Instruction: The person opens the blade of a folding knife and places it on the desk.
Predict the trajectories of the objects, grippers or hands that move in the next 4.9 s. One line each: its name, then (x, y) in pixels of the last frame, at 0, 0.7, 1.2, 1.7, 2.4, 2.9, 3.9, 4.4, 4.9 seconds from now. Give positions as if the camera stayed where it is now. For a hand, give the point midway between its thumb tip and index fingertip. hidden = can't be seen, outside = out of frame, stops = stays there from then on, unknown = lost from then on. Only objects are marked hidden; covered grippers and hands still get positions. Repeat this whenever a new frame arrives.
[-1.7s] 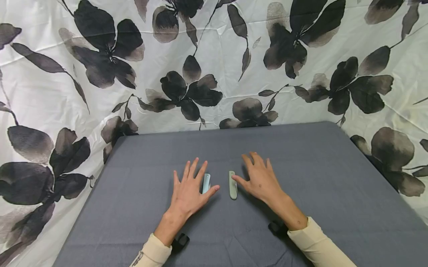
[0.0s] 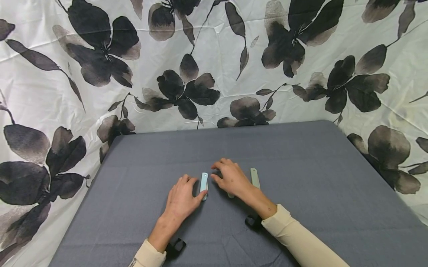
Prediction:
light blue folding knife: (204, 185) (204, 185) (204, 185) (203, 185) (202, 176) (203, 171) (202, 174) stops
left hand: (207, 187) (208, 190) (209, 192) (209, 192) (208, 183) (209, 177) (205, 171) stops
right hand: (216, 173) (214, 174) (213, 176) (211, 177) (210, 170) stops

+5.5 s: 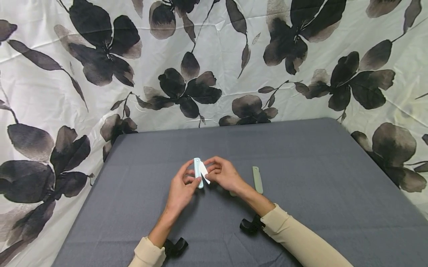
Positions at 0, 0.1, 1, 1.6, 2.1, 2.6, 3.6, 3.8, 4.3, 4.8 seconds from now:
light blue folding knife: (199, 172) (199, 172) (199, 174) (198, 174) (199, 175) (200, 177) (201, 178) (201, 178) (197, 183) (196, 186)
left hand: (202, 170) (202, 170) (203, 173) (203, 174) (203, 176) (203, 177) (204, 180) (204, 181) (200, 186) (199, 190)
right hand: (209, 171) (209, 171) (212, 173) (214, 172) (216, 171) (217, 171) (219, 171) (220, 172) (217, 175) (216, 178)

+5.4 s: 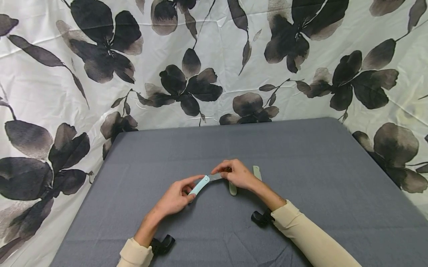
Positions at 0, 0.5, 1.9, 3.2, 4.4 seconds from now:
light blue folding knife: (202, 182) (203, 184) (200, 180) (195, 178) (196, 169)
sage green folding knife: (233, 188) (233, 188) (233, 188) (233, 182) (224, 174)
left hand: (205, 187) (206, 189) (201, 184) (201, 182) (220, 176)
right hand: (221, 174) (222, 176) (223, 160) (230, 168) (226, 163)

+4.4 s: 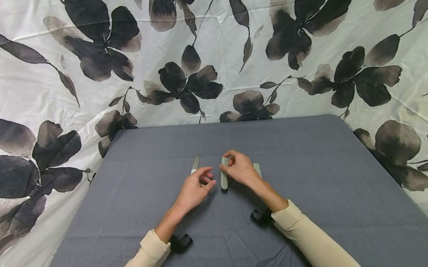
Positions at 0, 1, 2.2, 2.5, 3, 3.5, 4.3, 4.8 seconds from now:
sage green folding knife: (224, 174) (220, 172) (219, 169) (218, 170) stops

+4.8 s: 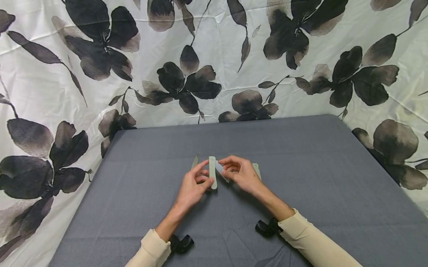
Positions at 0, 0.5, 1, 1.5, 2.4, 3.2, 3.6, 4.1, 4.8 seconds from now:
left hand: (217, 170) (217, 171) (218, 172) (217, 172) (216, 172) (213, 176) (213, 177) stops

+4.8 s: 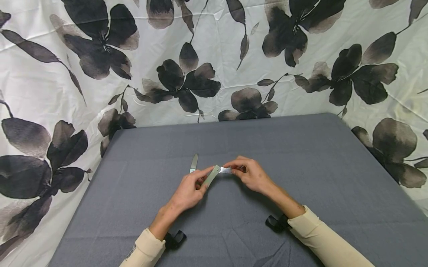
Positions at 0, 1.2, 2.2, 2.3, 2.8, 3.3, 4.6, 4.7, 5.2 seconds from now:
sage green folding knife: (213, 174) (214, 171) (216, 177) (216, 177) (217, 176) (219, 173) (223, 174) stops
left hand: (216, 177) (215, 174) (214, 179) (214, 179) (215, 178) (218, 174) (228, 183) stops
right hand: (232, 169) (234, 166) (234, 171) (234, 171) (234, 170) (236, 163) (234, 149) (234, 150) (230, 150)

